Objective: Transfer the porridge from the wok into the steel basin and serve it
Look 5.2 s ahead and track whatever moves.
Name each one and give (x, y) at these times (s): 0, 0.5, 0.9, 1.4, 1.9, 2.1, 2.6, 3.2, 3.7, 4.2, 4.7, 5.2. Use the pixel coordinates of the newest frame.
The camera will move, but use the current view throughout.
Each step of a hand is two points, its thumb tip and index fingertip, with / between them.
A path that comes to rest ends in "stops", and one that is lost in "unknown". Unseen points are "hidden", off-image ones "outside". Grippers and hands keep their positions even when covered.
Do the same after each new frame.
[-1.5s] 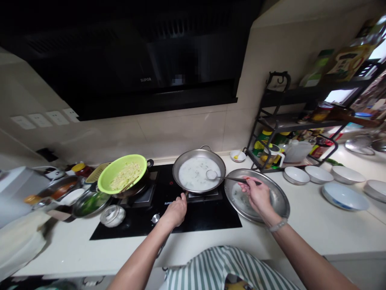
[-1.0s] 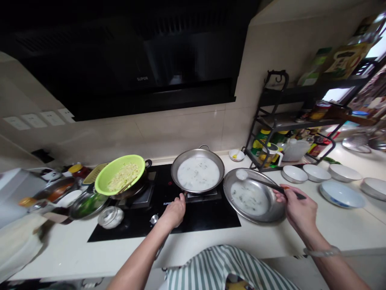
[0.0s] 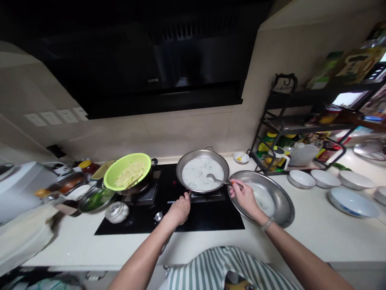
long-handled steel ladle: (224, 182) (228, 182) (229, 182) (233, 181) (274, 189) (274, 193) (252, 188) (228, 182) (232, 182) (234, 182) (271, 187) (275, 195)
right hand: (232, 182)/(230, 181) (240, 179)/(240, 180) (242, 180)/(242, 180) (246, 180)/(246, 180) (287, 191)/(287, 191) (289, 206)/(285, 202) unknown

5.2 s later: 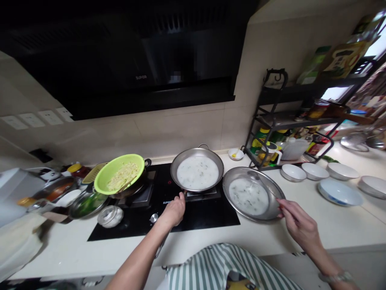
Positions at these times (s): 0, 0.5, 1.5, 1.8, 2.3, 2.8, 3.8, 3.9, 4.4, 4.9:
long-handled steel ladle: (268, 190) (226, 178) (229, 180) (253, 181) (270, 190) (271, 193) (220, 177) (222, 178) (224, 177) (238, 177)
right hand: (282, 207)/(277, 202) (236, 182)/(233, 180) (241, 178)/(242, 178) (266, 182)/(267, 181) (285, 206)/(281, 200) (284, 198)/(283, 196) (232, 175)/(233, 175) (233, 175)/(234, 175) (235, 175)/(236, 175) (251, 177)/(252, 177)

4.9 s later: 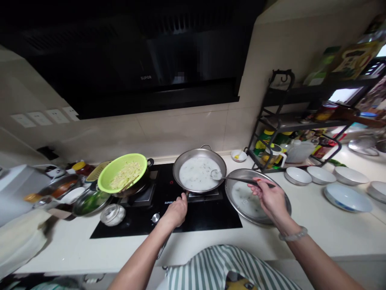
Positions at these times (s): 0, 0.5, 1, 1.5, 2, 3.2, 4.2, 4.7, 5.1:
long-handled steel ladle: (241, 180) (273, 196) (275, 194) (226, 176) (227, 180) (247, 179) (277, 197) (226, 173) (225, 176)
right hand: (255, 180)/(256, 179) (286, 202)/(283, 199) (291, 201)/(287, 197) (235, 179)/(232, 178) (240, 177)/(240, 177) (261, 180)/(262, 179) (291, 204)/(289, 202) (234, 176)/(232, 175) (237, 173)/(236, 174)

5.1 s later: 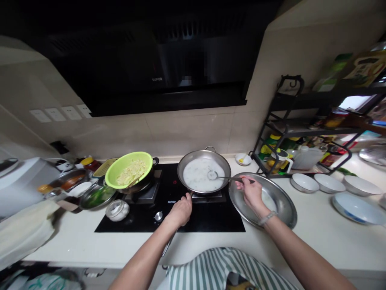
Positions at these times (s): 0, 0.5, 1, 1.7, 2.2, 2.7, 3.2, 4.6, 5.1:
long-handled steel ladle: (230, 178) (234, 181) (243, 182) (280, 199) (284, 200) (229, 181) (229, 183) (261, 184) (281, 197)
right hand: (242, 176)/(241, 177) (246, 180)/(246, 180) (257, 182)/(257, 181) (294, 210)/(291, 206) (301, 208)/(300, 206) (239, 183)/(236, 182) (241, 182)/(241, 181) (277, 187)/(276, 186) (297, 215)/(293, 209)

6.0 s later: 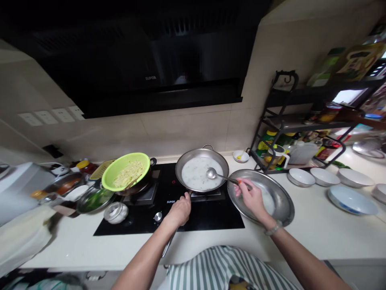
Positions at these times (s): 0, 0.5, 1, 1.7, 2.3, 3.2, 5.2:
long-handled steel ladle: (228, 180) (225, 181) (229, 181) (245, 183) (275, 204) (234, 184) (198, 185)
left hand: (182, 212)/(187, 193) (182, 213)/(186, 193) (183, 213)/(187, 193) (182, 212)/(186, 193) (191, 207)/(189, 195) (243, 189)/(242, 191) (194, 191)/(198, 188)
right hand: (239, 182)/(237, 180) (235, 179)/(236, 179) (241, 179)/(241, 179) (259, 184)/(260, 183) (286, 220)/(283, 213) (239, 200)/(241, 193) (291, 219)/(286, 222)

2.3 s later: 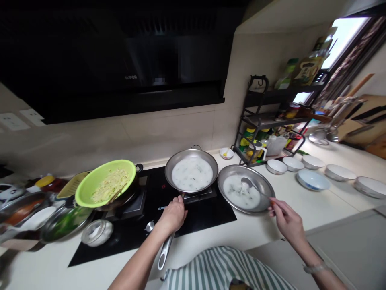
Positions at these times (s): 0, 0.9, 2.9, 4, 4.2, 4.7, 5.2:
long-handled steel ladle: (261, 193) (225, 179) (191, 185) (234, 190) (235, 190) (222, 179) (192, 184)
left hand: (185, 209)/(182, 198) (234, 183)/(233, 185) (188, 192)/(191, 189) (231, 200)/(233, 200) (229, 203)/(233, 204) (224, 188)/(222, 188) (191, 192)/(191, 196)
right hand: (271, 205)/(268, 200) (232, 194)/(233, 187) (274, 204)/(270, 207) (270, 206)/(267, 206) stops

